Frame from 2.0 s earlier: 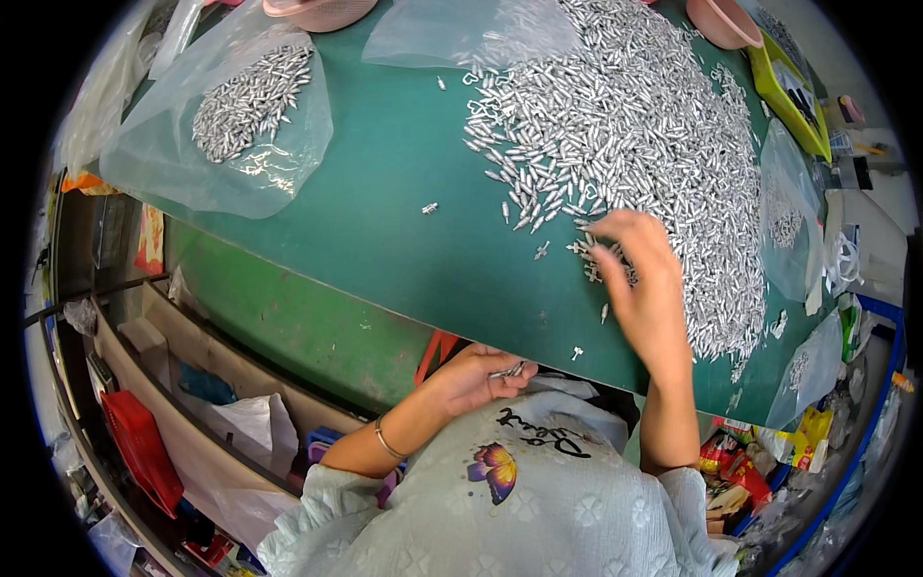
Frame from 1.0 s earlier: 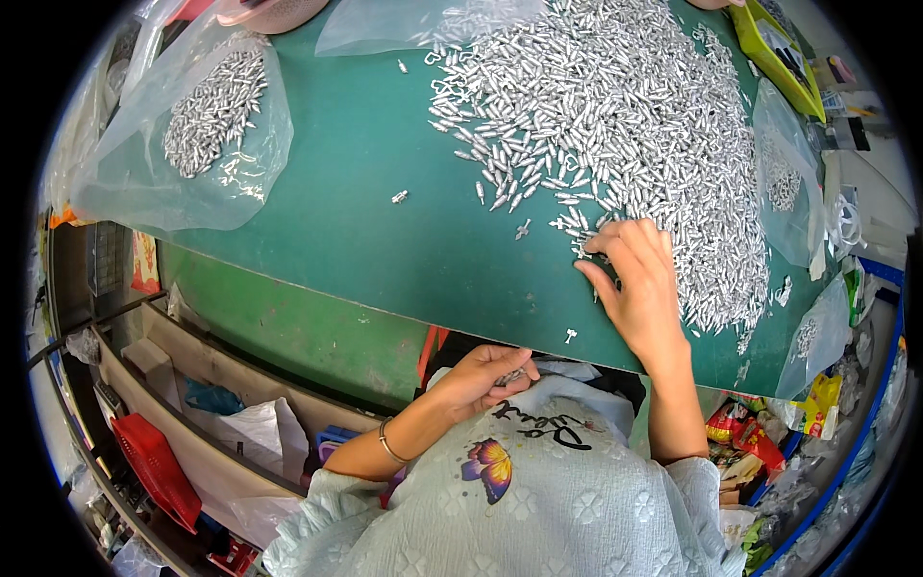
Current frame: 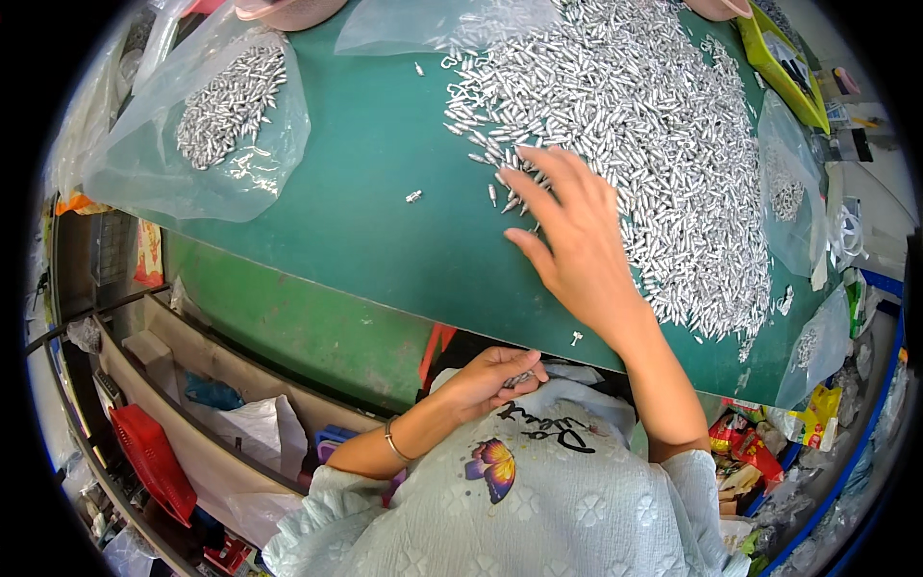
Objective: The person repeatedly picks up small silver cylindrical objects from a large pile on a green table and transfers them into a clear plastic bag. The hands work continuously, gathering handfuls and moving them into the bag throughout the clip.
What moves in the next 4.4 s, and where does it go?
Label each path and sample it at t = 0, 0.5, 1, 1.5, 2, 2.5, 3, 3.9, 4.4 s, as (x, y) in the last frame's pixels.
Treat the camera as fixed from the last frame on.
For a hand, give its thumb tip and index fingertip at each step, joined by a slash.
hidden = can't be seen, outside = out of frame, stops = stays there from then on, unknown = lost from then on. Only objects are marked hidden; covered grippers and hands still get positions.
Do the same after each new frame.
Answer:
handful of small silver cylindrical pieces: (518, 379) (481, 350) (480, 365) (491, 366) hidden hidden hidden hidden hidden
left hand: (537, 350)/(542, 380) (486, 321)/(504, 338) (489, 335)/(506, 355) (500, 339)/(513, 345) (205, 122)/(216, 109) (555, 131)/(585, 86) (531, 168)/(584, 141) (515, 284)/(553, 243) (548, 282)/(581, 252)
right hand: (527, 230)/(523, 186) (520, 236)/(518, 187) (523, 286)/(516, 271) (518, 376)/(503, 361) (593, 276)/(602, 232) (589, 163)/(614, 116) (551, 230)/(569, 175) (596, 320)/(607, 283) (607, 292)/(620, 268)

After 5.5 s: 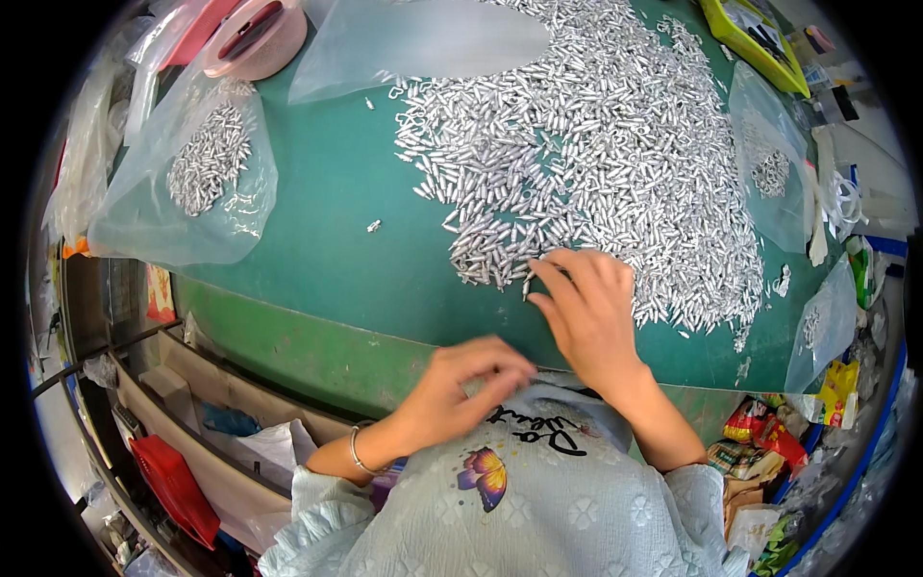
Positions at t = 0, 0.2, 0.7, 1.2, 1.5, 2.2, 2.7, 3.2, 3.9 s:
handful of small silver cylindrical pieces: hidden hidden hidden hidden hidden hidden (499, 375) (492, 370) (468, 372)
left hand: (507, 369)/(524, 363) (508, 374)/(530, 381) (502, 325)/(541, 358) (511, 323)/(553, 353) (512, 320)/(554, 348) (490, 315)/(539, 335) (506, 363)/(531, 352) (503, 353)/(525, 351) (476, 360)/(494, 350)
right hand: (541, 300)/(544, 269) (523, 305)/(525, 279) (514, 292)/(516, 262) (520, 294)/(518, 265) (527, 295)/(525, 272) (520, 391)/(508, 372) (517, 305)/(510, 285) (514, 315)/(510, 296) (495, 314)/(484, 277)

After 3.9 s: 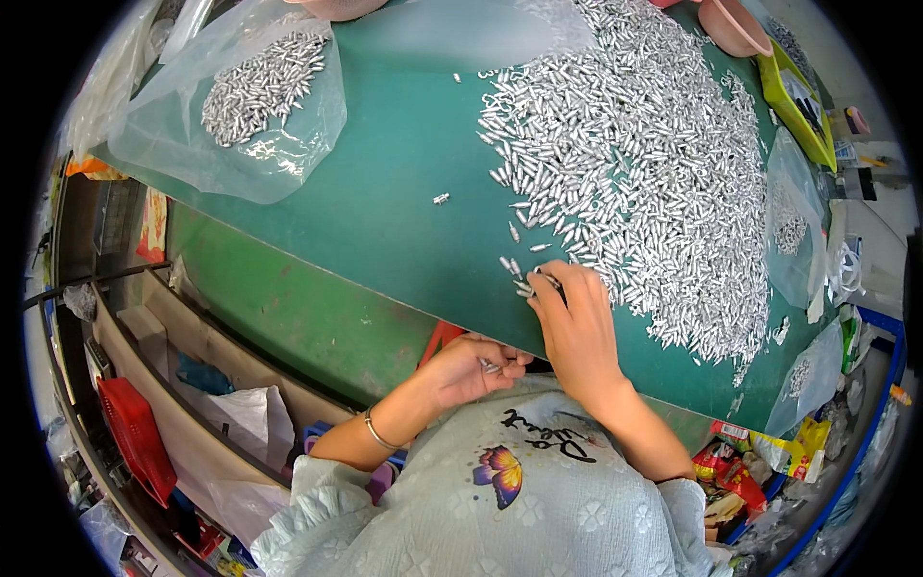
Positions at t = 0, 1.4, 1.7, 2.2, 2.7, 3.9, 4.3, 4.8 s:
handful of small silver cylindrical pieces: (492, 365) (498, 360) (496, 356) (498, 353) (482, 354) (517, 363) (476, 380) hidden
left hand: (502, 354)/(522, 347) (496, 310)/(538, 331) (502, 314)/(542, 338) (504, 303)/(553, 335) (482, 307)/(525, 324) (525, 322)/(565, 343) (486, 333)/(508, 354) (249, 101)/(251, 89)
right hand: (535, 311)/(535, 273) (520, 381)/(516, 357) (517, 339)/(520, 305) (548, 307)/(553, 289) (498, 372)/(488, 340) (556, 359)/(561, 344) (572, 352)/(575, 341) (609, 321)/(617, 304)

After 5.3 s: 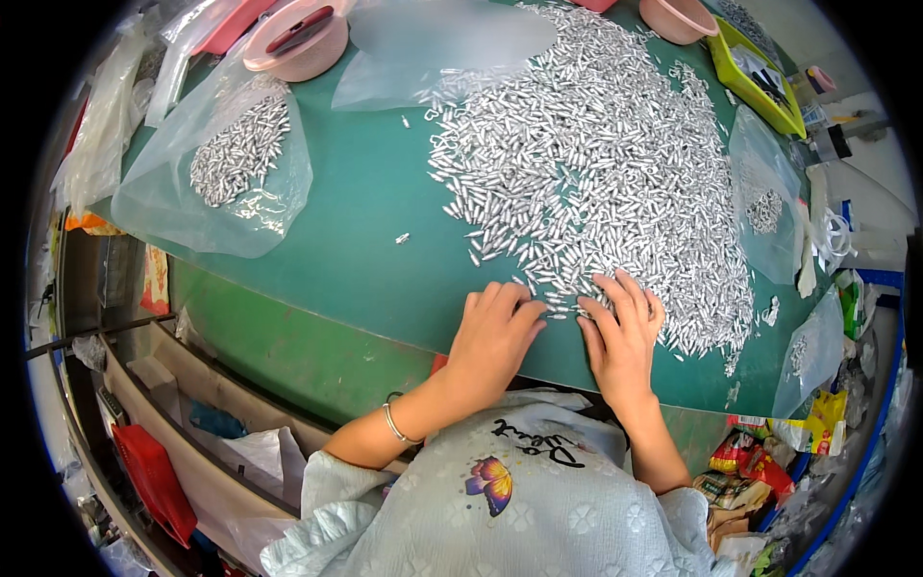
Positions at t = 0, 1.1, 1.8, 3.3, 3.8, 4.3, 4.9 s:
left hand: (531, 331)/(540, 310) (528, 300)/(544, 275) (535, 324)/(548, 295) (512, 327)/(532, 302) (517, 400)/(534, 404) (494, 330)/(543, 352) (482, 322)/(541, 348)
right hand: (583, 324)/(583, 304) (597, 284)/(602, 273) (600, 304)/(597, 298) (553, 338)/(561, 298) (542, 330)/(546, 300) (529, 392)/(522, 366) (511, 350)/(511, 322)

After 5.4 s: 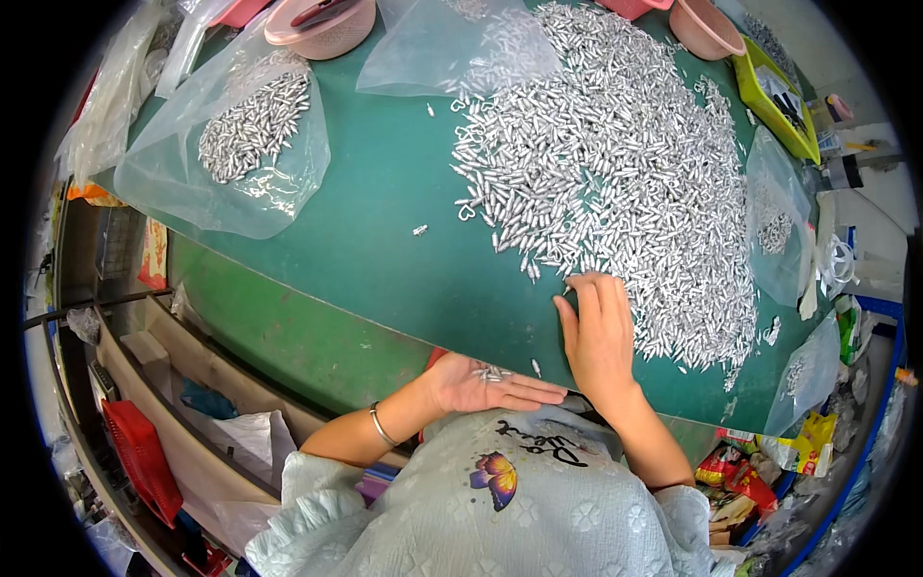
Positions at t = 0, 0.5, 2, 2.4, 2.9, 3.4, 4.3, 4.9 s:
handful of small silver cylindrical pieces: (490, 374) (496, 375) (518, 384) (521, 386) (523, 384) (486, 377) (515, 387) (514, 390)
left hand: (500, 321)/(554, 356) (493, 320)/(549, 347) (523, 330)/(574, 363) (526, 330)/(577, 362) (520, 331)/(567, 354) (479, 324)/(524, 343) (534, 375)/(556, 378) (533, 356)/(561, 376)
right hand: (561, 311)/(567, 290) (521, 335)/(523, 313) (575, 338)/(585, 307) (575, 350)/(589, 320) (551, 389)/(548, 357) (491, 377)/(482, 342) (642, 312)/(648, 302) (597, 318)/(604, 295)

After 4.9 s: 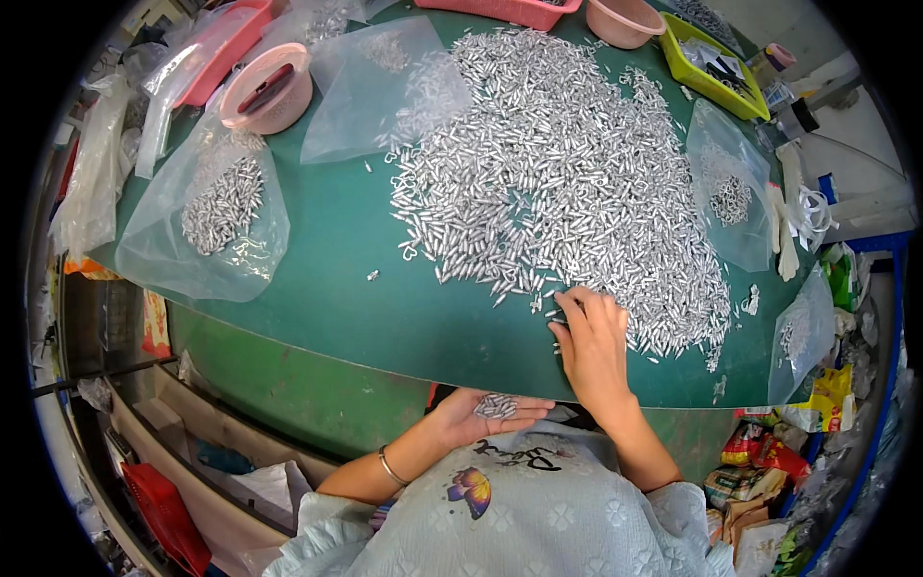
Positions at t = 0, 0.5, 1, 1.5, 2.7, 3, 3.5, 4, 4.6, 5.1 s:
left hand: (506, 372)/(539, 387) (500, 363)/(533, 381) (515, 385)/(539, 391) (517, 387)/(540, 390) (517, 393)/(533, 393) (513, 368)/(546, 385) stops
right hand: (555, 326)/(556, 303) (521, 398)/(513, 379) (568, 355)/(571, 341) (547, 389)/(541, 371) (550, 306)/(538, 278) (551, 321)/(543, 299) (528, 414)/(519, 393) (533, 398)/(522, 381) (554, 314)/(562, 297) (515, 312)/(526, 290)

